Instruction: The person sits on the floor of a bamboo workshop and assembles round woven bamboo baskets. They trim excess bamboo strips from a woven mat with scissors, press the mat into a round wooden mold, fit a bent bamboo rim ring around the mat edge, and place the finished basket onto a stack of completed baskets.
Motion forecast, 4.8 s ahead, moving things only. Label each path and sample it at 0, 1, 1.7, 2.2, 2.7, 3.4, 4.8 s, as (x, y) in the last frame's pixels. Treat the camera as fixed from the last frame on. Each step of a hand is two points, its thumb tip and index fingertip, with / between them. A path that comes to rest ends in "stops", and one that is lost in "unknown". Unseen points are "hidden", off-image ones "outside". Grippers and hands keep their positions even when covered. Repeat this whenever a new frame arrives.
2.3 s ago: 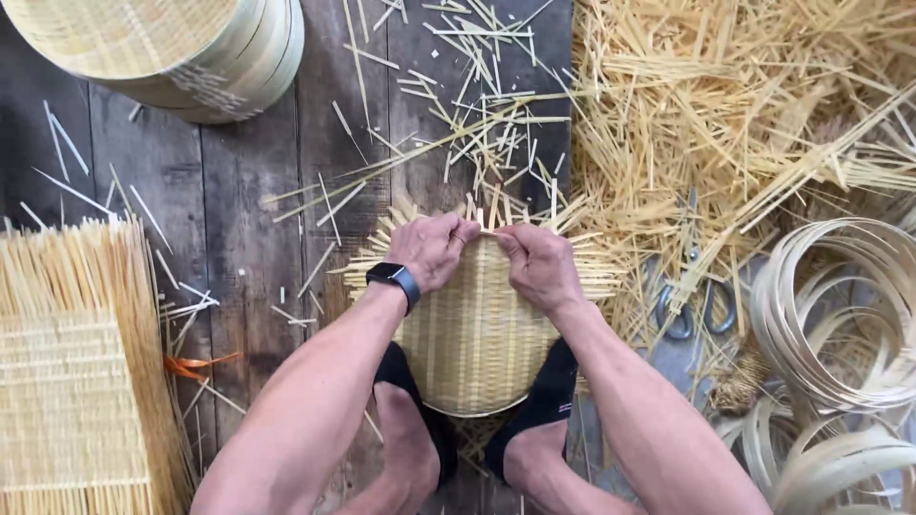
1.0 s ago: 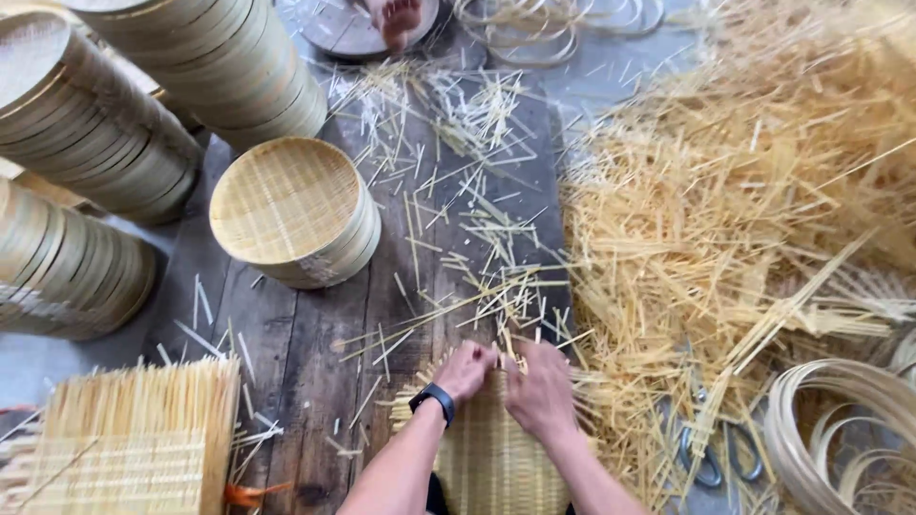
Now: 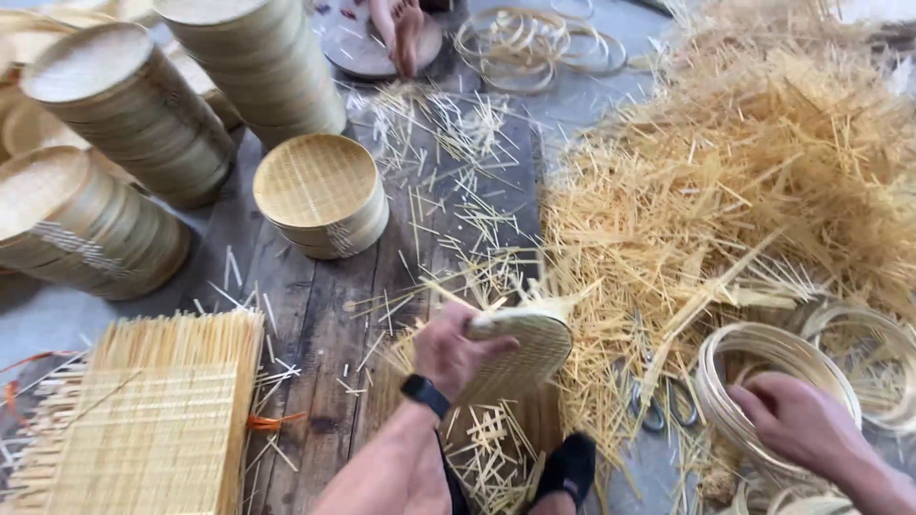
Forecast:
round woven bamboo basket: (504, 353) (484, 396) (498, 414) (481, 400) (488, 404) (485, 406) (501, 426)
round wooden mold: hidden (484, 396) (498, 416) (481, 400) (488, 404) (485, 406) (501, 426)
large metal scissors: (654, 386) (654, 386) (654, 386) (654, 386) (640, 376) (574, 365) (588, 371)
left hand: (506, 337)/(479, 324) (509, 432)/(482, 363) (540, 369)/(502, 312) (509, 413)/(449, 360) (493, 431)/(491, 365) (515, 422)/(466, 357) (513, 450)/(496, 373)
right hand: (731, 393)/(749, 405) (637, 415)/(653, 411) (639, 427)/(661, 413) (625, 417)/(660, 409) (637, 445)/(651, 434) (561, 418)/(588, 397) (590, 415)/(601, 406)

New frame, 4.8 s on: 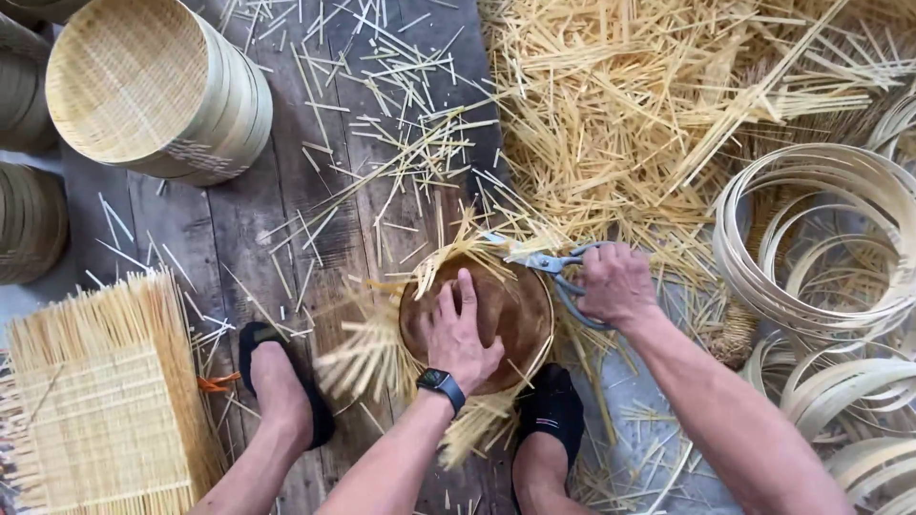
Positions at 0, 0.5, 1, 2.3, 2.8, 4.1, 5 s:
round woven bamboo basket: (475, 323) (468, 319) (464, 315) (469, 309) (465, 308) (464, 332) (468, 317)
round wooden mold: (475, 323) (468, 319) (464, 315) (469, 309) (465, 308) (464, 332) (468, 317)
large metal scissors: (554, 266) (562, 264) (561, 262) (567, 262) (569, 255) (561, 286) (562, 263)
bunch of bamboo offcuts: hidden hidden (552, 256) (570, 260) (542, 247) (562, 267) (546, 259)
left hand: (496, 342)/(458, 266) (475, 348)/(476, 267) (510, 338)/(469, 273) (505, 325)/(448, 260) (491, 334)/(454, 261) (488, 375)/(489, 298) (488, 369)/(493, 306)
right hand: (587, 278)/(600, 265) (597, 269)/(609, 264) (582, 278)/(602, 265) (596, 282)/(607, 265) (575, 276)/(613, 251) (590, 283)/(592, 263) (586, 285)/(598, 261)

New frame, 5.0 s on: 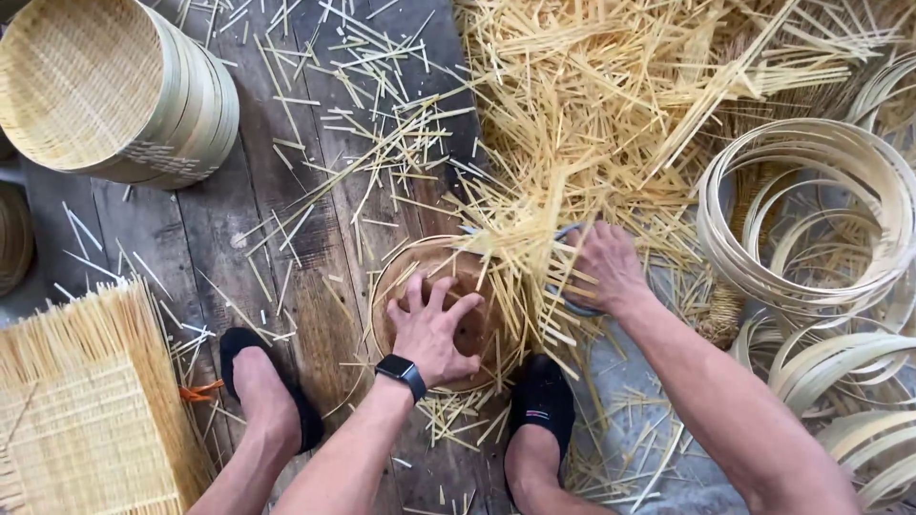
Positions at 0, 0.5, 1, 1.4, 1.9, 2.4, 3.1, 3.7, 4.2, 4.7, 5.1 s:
round woven bamboo basket: (448, 313) (463, 326) (453, 324) (465, 338) (465, 338) (460, 335) (457, 324) (454, 313) (450, 316) (466, 324) (438, 328)
round wooden mold: (448, 313) (463, 326) (453, 324) (465, 338) (465, 338) (460, 336) (457, 324) (454, 312) (450, 316) (470, 329) (493, 338)
large metal scissors: (541, 255) (654, 261) (629, 267) (646, 153) (595, 268) stops
bunch of bamboo offcuts: (527, 246) (568, 271) (542, 207) (592, 93) (590, 121) (590, 121) hidden hidden hidden hidden hidden
left hand: (472, 366)/(474, 301) (468, 315)/(412, 285) (458, 335)/(418, 293) (445, 291)/(391, 251) (467, 171)/(446, 151) (488, 254)/(475, 251) (395, 304)/(386, 303) (416, 370)/(421, 361) (432, 382)/(421, 369) (385, 345)/(390, 314) (382, 322)/(396, 315)
right hand: (568, 271)/(580, 246) (645, 291)/(681, 307) (627, 283)/(644, 269) (638, 182)/(664, 196) (551, 316)/(557, 304) (531, 308)/(532, 307) (530, 325)/(531, 327) (518, 335)/(514, 340) (516, 337)/(509, 333) (452, 347)/(495, 287) (499, 326)/(510, 285)

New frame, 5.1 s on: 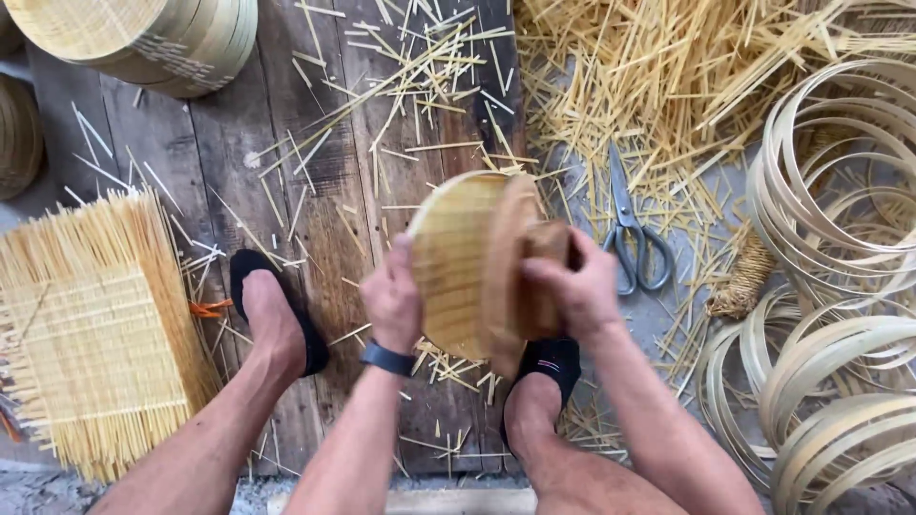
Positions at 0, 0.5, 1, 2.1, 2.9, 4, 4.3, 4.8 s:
round woven bamboo basket: (461, 265) (430, 239) (358, 94) outside stops
round wooden mold: (521, 276) (640, 264) (627, 279) (485, 252) (440, 250) hidden hidden hidden
woven bamboo mat: (93, 336) (93, 336) (93, 336) (93, 336) outside (468, 243) (473, 230) (472, 224)
left hand: (405, 249)/(418, 248) (488, 263)/(466, 229) (309, 188)/(325, 164) (396, 216)/(421, 212) (10, 329)/(31, 340) (428, 286)/(378, 245) (437, 283)/(389, 243) (466, 319)/(497, 256)
right hand: (529, 266)/(541, 231) (610, 260)/(679, 229) (600, 273)/(671, 239) (631, 220)/(572, 207) (526, 275)/(519, 282) (578, 269)/(622, 232) (517, 279)/(549, 235) (646, 225)/(671, 209)

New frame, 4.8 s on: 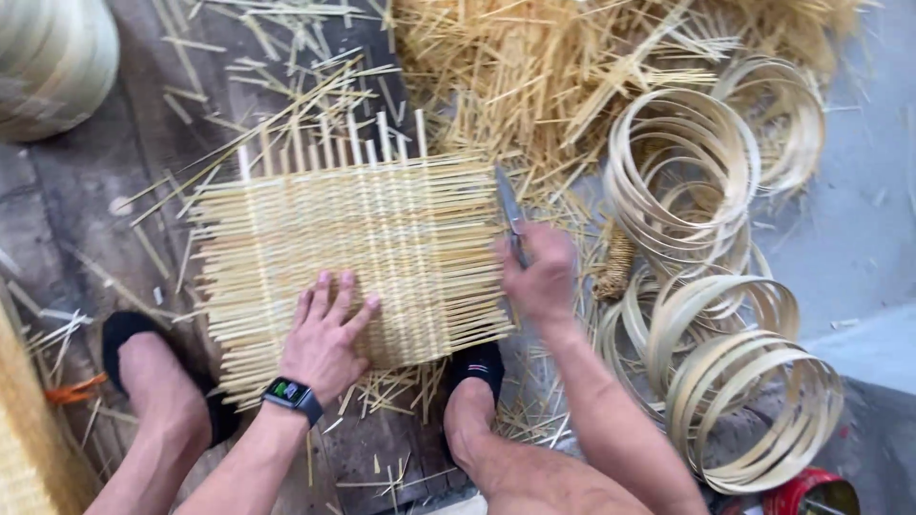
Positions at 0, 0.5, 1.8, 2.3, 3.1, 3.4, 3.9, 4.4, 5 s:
bamboo rim ring: hidden (736, 153) (631, 163) (402, 305) (344, 279) (347, 278) (355, 277) (357, 270) (350, 277)
left hand: (361, 358)/(380, 290) (370, 368)/(379, 289) (434, 288)/(393, 239) (244, 266)/(286, 276) (241, 282)/(242, 281) (273, 298)/(264, 291) (275, 292)/(267, 290) (271, 283)/(265, 280) (328, 207)/(329, 201)
right hand: (500, 243)/(516, 227) (764, 216)/(757, 219) (640, 234)/(643, 234) (501, 170)/(478, 202) (425, 258)/(423, 237) (427, 256)/(428, 233) (432, 254)/(434, 242) (433, 246)/(441, 239) (317, 385)/(306, 324)

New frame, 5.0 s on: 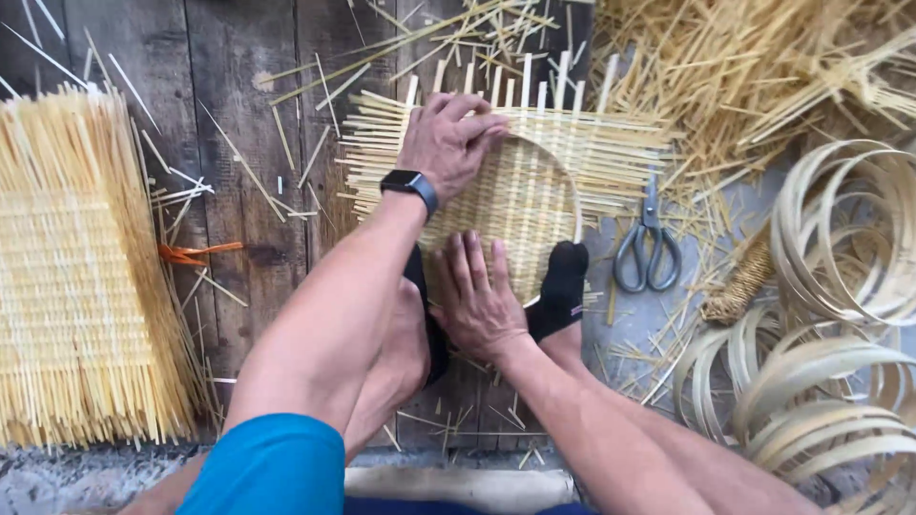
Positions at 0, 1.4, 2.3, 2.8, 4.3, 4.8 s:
large metal scissors: (648, 232) (648, 232) (648, 232) (648, 232) (615, 262) (625, 211)
woven bamboo mat: (498, 207) (485, 229) (480, 242) (609, 167) (515, 236) (517, 233)
bamboo rim ring: (497, 217) (486, 227) (481, 241) (620, 201) (526, 235) (526, 231)
left hand: (503, 133)/(503, 125) (511, 120)/(488, 144) (420, 145)/(417, 173) (588, 208)/(588, 189) (561, 240)/(520, 179) (554, 234)/(511, 171)
right hand: (431, 316)/(441, 253) (562, 154)/(551, 183) (493, 136)/(503, 136) (827, 292)/(810, 311) (596, 293)/(635, 280) (626, 234)/(658, 226)

